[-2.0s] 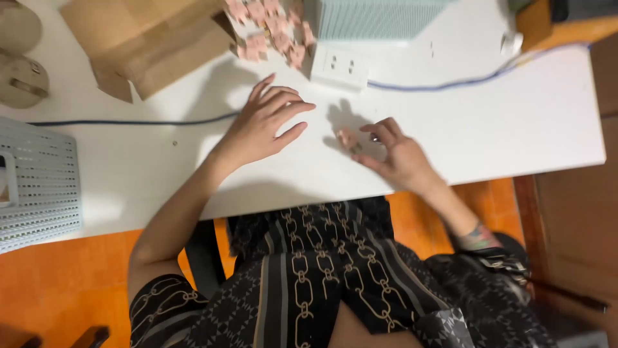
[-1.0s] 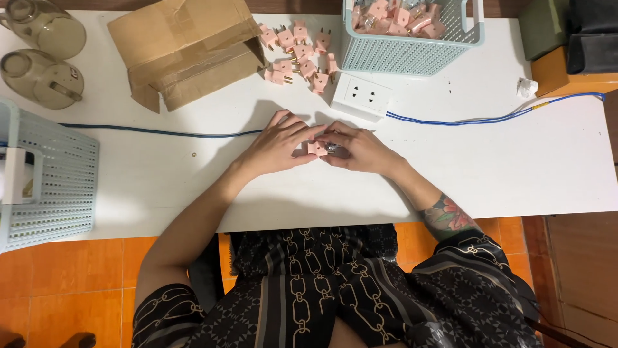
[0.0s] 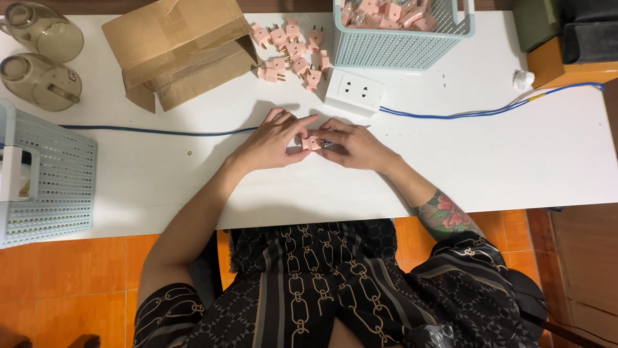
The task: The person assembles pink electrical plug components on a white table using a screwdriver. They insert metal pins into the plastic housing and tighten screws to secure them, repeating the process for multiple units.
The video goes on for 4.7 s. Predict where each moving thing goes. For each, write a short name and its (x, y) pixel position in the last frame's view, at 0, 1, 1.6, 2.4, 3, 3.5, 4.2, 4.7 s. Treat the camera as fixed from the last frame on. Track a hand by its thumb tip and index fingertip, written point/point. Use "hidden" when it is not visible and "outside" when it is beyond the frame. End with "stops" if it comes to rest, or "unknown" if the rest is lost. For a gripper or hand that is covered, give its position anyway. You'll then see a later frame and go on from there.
pink plug cover: (311, 142) (326, 119) stops
clear-handled screwdriver: (327, 144) (343, 119) (352, 102) (334, 121) (333, 126) (332, 127) (326, 132) (325, 136)
left hand: (307, 153)/(317, 118) (311, 150)/(316, 109) (320, 148)/(314, 130) (320, 144)/(310, 134) (320, 148)/(311, 134) stops
right hand: (319, 154)/(311, 134) (330, 119)/(329, 118) (343, 105)/(336, 91) (335, 124)/(334, 112) (335, 128)/(334, 116) (335, 128)/(333, 115) (325, 126)/(319, 120) (326, 135)/(322, 128)

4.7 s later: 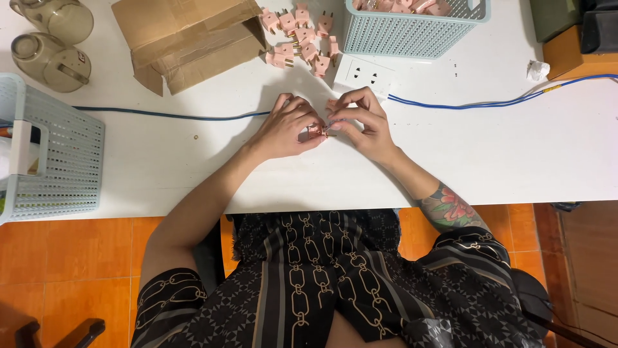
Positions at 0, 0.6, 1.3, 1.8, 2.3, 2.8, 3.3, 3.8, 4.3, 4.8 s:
clear-handled screwdriver: (333, 124) (333, 120) (344, 103) (336, 110) (334, 111) (332, 114) (327, 122) (329, 122) (341, 107) (343, 89)
small pink cord clamp: hidden hidden hidden hidden hidden hidden hidden hidden (311, 120) (297, 100)
left hand: (324, 138)/(317, 128) (325, 139)/(316, 127) (324, 129)/(315, 118) (324, 130)/(315, 122) (324, 131)/(313, 123) (324, 131)/(312, 125) (323, 133)/(313, 126) (325, 136)/(313, 126) (322, 132)/(316, 119) (299, 108)/(296, 102)
right hand: (334, 123)/(330, 115) (333, 118)/(328, 100) (353, 101)/(353, 86) (344, 109)/(340, 97) (344, 110)/(340, 100) (343, 112)/(338, 104) (338, 116)/(332, 116) (332, 124)/(326, 109) (352, 107)/(347, 92) (349, 91)/(349, 81)

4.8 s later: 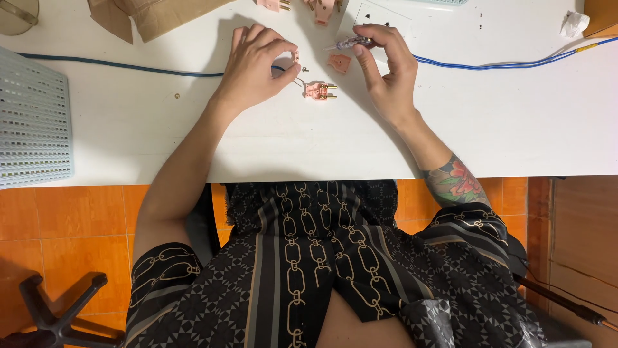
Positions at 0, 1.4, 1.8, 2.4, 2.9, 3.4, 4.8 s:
clear-handled screwdriver: (351, 43) (335, 45) (334, 39) stops
dark blue cable: (147, 69) (151, 76) (159, 74) (161, 74) (163, 77) stops
small pink cord clamp: (295, 55) (298, 67) hidden hidden hidden hidden hidden
brass plug pin: (330, 86) (330, 86) (331, 84) (327, 81) (322, 80) (325, 77) (334, 68)
left hand: (297, 65)/(294, 57) (293, 78)/(285, 85) (311, 89)/(296, 76) (306, 74)/(303, 75) (308, 77)/(305, 78) (309, 74)/(305, 76) (311, 68)/(302, 78)
right hand: (358, 46)/(359, 33) (352, 59)/(352, 48) (333, 91)/(336, 78) (330, 87)/(332, 77) (325, 86)/(326, 80) (320, 83)/(321, 75) (333, 72)/(333, 65)

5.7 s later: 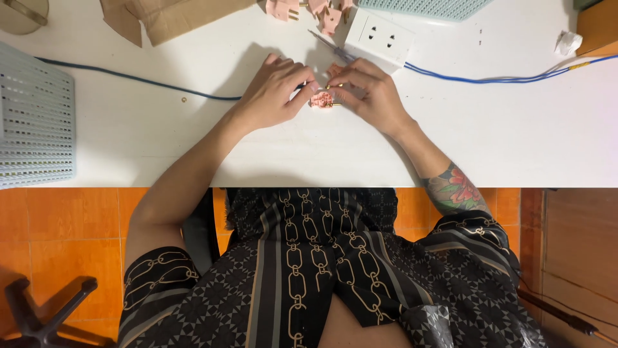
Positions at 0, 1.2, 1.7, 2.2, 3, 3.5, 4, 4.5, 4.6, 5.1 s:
clear-handled screwdriver: (337, 51) (337, 51) (337, 51) (337, 51) (337, 51) (344, 54) (350, 55) (369, 49) (365, 54) (355, 67)
left hand: (315, 85)/(308, 90) (315, 104)/(317, 88) (315, 100)/(318, 86) (314, 99)/(318, 89) (313, 97)/(316, 92) (312, 99)/(318, 91) (313, 98)/(321, 89) stops
right hand: (330, 95)/(329, 84) (331, 95)/(330, 88) (332, 94)/(329, 89) (332, 96)/(326, 90) (334, 97)/(331, 92) (359, 71)/(358, 59) (360, 61)/(365, 60) (389, 47)/(381, 27) (383, 53)/(374, 31) (369, 64)/(359, 48)

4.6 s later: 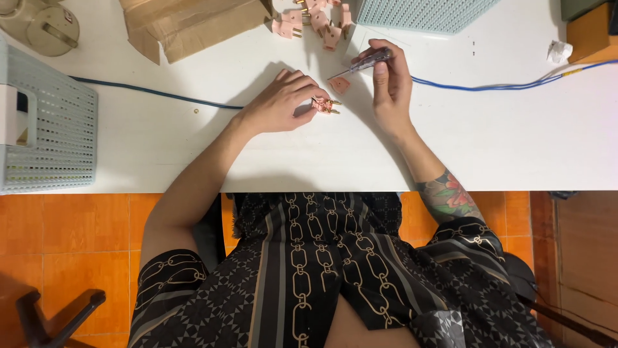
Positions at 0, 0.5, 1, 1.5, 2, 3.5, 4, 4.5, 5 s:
clear-handled screwdriver: (363, 64) (354, 76) (348, 81) (340, 84) stops
right hand: (380, 63)/(371, 43) (367, 74)/(357, 59) (359, 80)/(349, 65) (349, 82)/(341, 69) (340, 85)/(339, 76) (341, 84)/(342, 76) (342, 86)/(340, 77) stops

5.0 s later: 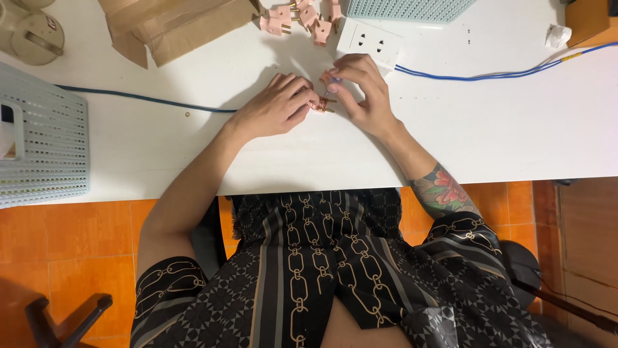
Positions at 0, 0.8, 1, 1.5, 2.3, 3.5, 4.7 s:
clear-handled screwdriver: (332, 83) (332, 85) (332, 86) (330, 89) (331, 84) (335, 68) (335, 68)
left hand: (308, 107)/(312, 102) (307, 106)/(311, 102) (306, 106)/(310, 102) (306, 104)/(310, 103) (309, 107)/(313, 102) (314, 104)/(312, 102) (316, 93)/(314, 97)
right hand: (330, 86)/(332, 76) (335, 85)/(332, 74) (333, 89)/(330, 77) (328, 88)/(330, 80) (329, 88)/(330, 75) (334, 111)/(338, 99) (329, 96)/(327, 90)

